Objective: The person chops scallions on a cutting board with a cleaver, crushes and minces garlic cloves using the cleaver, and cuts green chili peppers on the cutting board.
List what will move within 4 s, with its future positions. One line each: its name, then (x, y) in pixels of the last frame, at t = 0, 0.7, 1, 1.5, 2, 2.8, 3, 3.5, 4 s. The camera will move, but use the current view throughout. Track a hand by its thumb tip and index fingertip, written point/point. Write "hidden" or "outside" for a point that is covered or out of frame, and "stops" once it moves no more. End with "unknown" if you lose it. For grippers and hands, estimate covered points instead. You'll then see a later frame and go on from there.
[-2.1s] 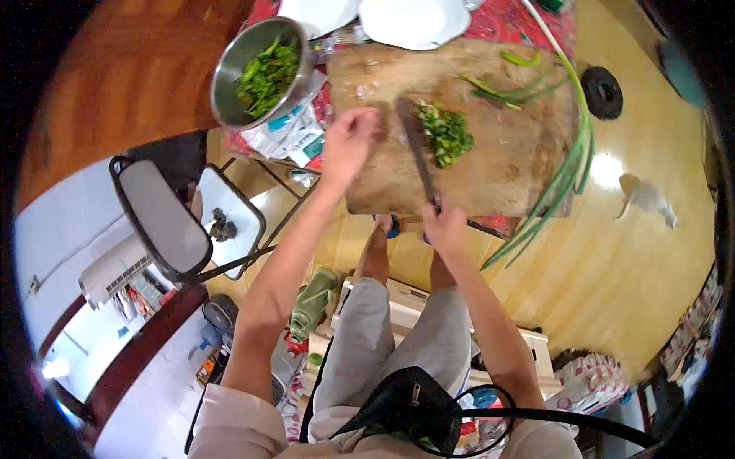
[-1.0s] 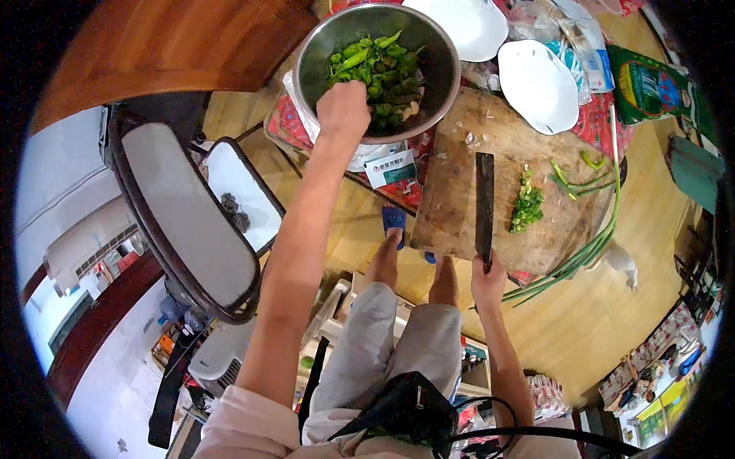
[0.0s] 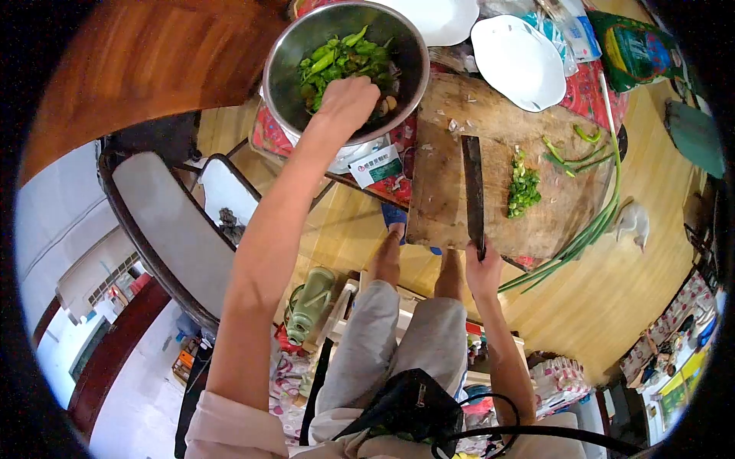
dark steel cleaver: (473, 193) (472, 176) (464, 148) (456, 75) (412, 37) (433, 42) (440, 42) (466, 60) (500, 83)
left hand: (364, 96)/(365, 95) (372, 109)/(366, 102) (380, 113)/(373, 111) (373, 121)/(371, 119) (356, 126)/(359, 121) (368, 116)/(378, 108) (377, 112)/(379, 101) (393, 110)/(389, 109) (384, 123)/(378, 118)
right hand: (472, 239)/(474, 242) (469, 235)/(476, 219) (463, 217)/(463, 218) (453, 156)/(454, 148) (419, 113)/(432, 88) (433, 118)/(441, 100) (439, 122)/(446, 107) (458, 144)/(462, 129) (483, 163)/(486, 148)

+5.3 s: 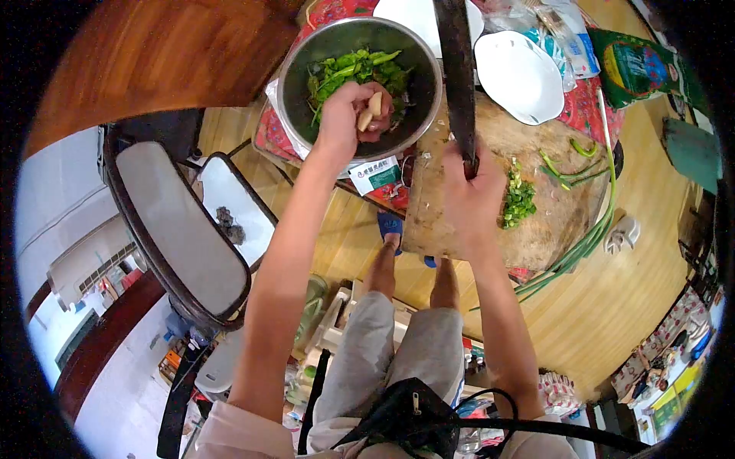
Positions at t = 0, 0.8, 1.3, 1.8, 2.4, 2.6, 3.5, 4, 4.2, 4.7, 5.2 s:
dark steel cleaver: (458, 71) (500, 213) (521, 208) (519, 227) (518, 224) (513, 221) (511, 210) (502, 216) (497, 216) (484, 184) (480, 198)
peeled garlic cloves: (371, 112) (472, 204) (504, 209) stops
left hand: (367, 85)/(383, 97) (477, 200)/(471, 191) (486, 205)/(493, 187) (488, 204)/(491, 192) (473, 195)/(469, 188) (456, 185)/(461, 172) (487, 203)/(494, 195) (487, 188)/(478, 197) (502, 177)/(490, 204) (535, 205)/(513, 225) (552, 245)/(532, 255)
right hand: (449, 150)/(459, 121) (491, 261)/(493, 255) (506, 253)/(506, 251) (508, 273)/(505, 270) (505, 271)/(501, 269) (501, 269)/(497, 270) (501, 257)/(498, 261) (502, 261)/(499, 272) (503, 249)/(494, 266) (494, 248)/(485, 271) (489, 249)/(479, 268)

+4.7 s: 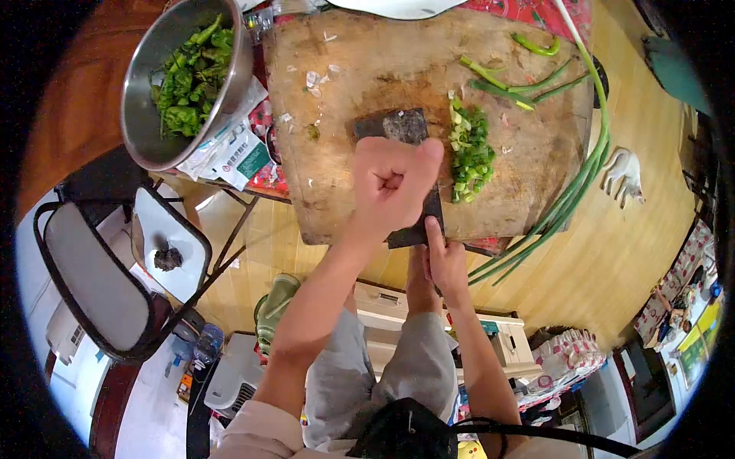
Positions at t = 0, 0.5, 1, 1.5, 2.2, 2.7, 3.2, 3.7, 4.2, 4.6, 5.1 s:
dark steel cleaver: (396, 131) (397, 151) (397, 152) (399, 145) (396, 128) (394, 140) (394, 135) (461, 169) (460, 177) (452, 190) (436, 186)
peeled garlic cloves: (388, 161) (388, 161) (388, 161) (388, 161) (388, 161) (388, 161) (388, 161) (388, 161) (415, 150) (406, 152) (391, 149)
left hand: (432, 136)/(401, 184) (471, 215)/(442, 237) (461, 223)/(435, 233) (453, 160)/(425, 188) (437, 145)/(418, 168) (459, 166)/(432, 187) (440, 150)/(409, 173) (367, 154)/(346, 135) (415, 147)/(402, 129) (397, 139)/(394, 131) (381, 126)/(374, 121)
right hand: (429, 217)/(428, 251) (424, 220)/(419, 248) (453, 231)/(429, 246) (423, 213)/(415, 234) (423, 211)/(416, 245) (420, 219)/(419, 237) (424, 214)/(416, 249) (458, 251)/(452, 265) (458, 263)/(465, 280) (452, 266)/(460, 283) (443, 254)/(440, 281)

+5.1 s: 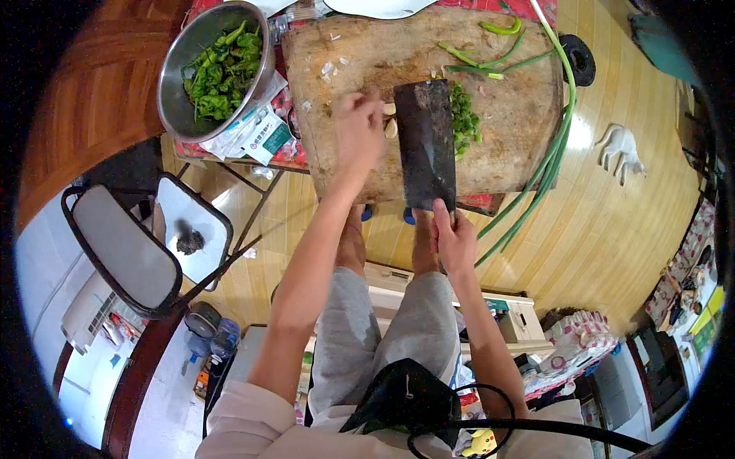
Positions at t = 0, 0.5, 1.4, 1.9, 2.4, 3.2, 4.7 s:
dark steel cleaver: (427, 146) (414, 148) (403, 136) (398, 131) (397, 127) (461, 148) (424, 158)
left hand: (379, 100)/(373, 97) (377, 84)/(368, 134) (457, 124)/(431, 148) (449, 130)/(425, 147) (448, 126)/(438, 142) (347, 103)/(337, 109) (375, 126)/(365, 113)
right hand: (437, 200)/(438, 227) (418, 187)/(419, 218) (415, 204)/(418, 210) (415, 198)/(416, 214) (411, 206)/(416, 200) (448, 207)/(440, 230) (432, 220)/(440, 237)

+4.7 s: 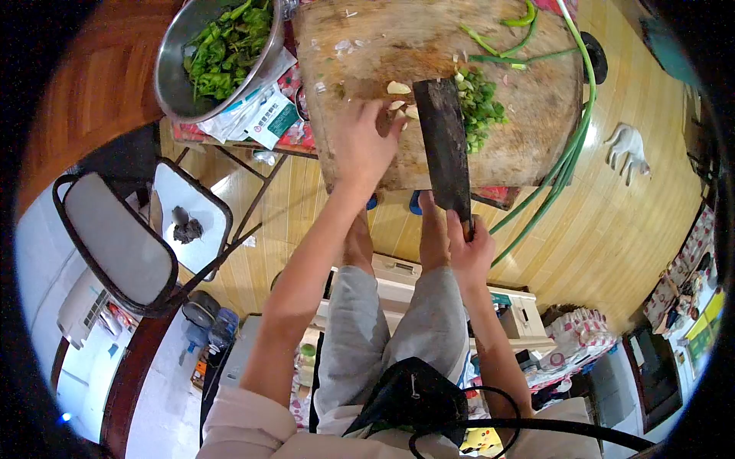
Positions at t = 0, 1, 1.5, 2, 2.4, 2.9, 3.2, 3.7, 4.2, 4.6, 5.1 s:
dark steel cleaver: (443, 146) (424, 146) (416, 128) (440, 159) (441, 164) (447, 163) (446, 149) (419, 132) (396, 118) (395, 120) (418, 121)
peeled garlic cloves: (402, 102) (393, 96) (390, 83) (404, 105) (406, 104) (405, 102) (406, 101) (383, 101) (378, 103) (419, 113) (384, 103)
left hand: (395, 108)/(384, 93) (381, 121)/(382, 114) (382, 118)/(381, 104) (390, 108)/(390, 74) (400, 99)/(411, 90) (399, 85)/(402, 80) (394, 85)/(399, 79) (370, 95)/(366, 88) (368, 105)/(363, 102) stops
right hand: (450, 212)/(458, 231) (436, 206)/(444, 210) (428, 191)/(440, 198) (449, 218)/(451, 231) (453, 223)/(456, 237) (455, 224)/(455, 235) (453, 213)/(455, 224) (433, 199)/(438, 201) (398, 185)/(408, 185) (394, 185)/(401, 189) (405, 189)/(411, 195)

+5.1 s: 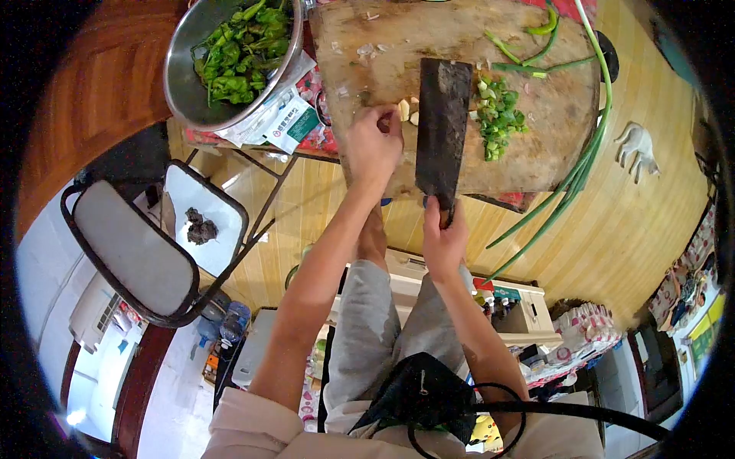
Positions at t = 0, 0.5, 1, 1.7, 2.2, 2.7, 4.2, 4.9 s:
dark steel cleaver: (442, 130) (452, 153) (422, 137) (416, 95) (432, 100) (424, 68) (407, 72) (407, 71)
peeled garlic cloves: (409, 111) (422, 114) (442, 121) (475, 107) stops
left hand: (394, 115)/(389, 108) (408, 111)/(404, 104) (390, 96)/(384, 90) (444, 147)/(467, 177) unknown
right hand: (430, 198)/(434, 203) (447, 220)/(454, 212) (432, 197)/(438, 198) (435, 198)/(443, 192) (437, 167)/(448, 167) (439, 145)/(444, 148) (408, 136)/(414, 148) (407, 133)/(415, 146)

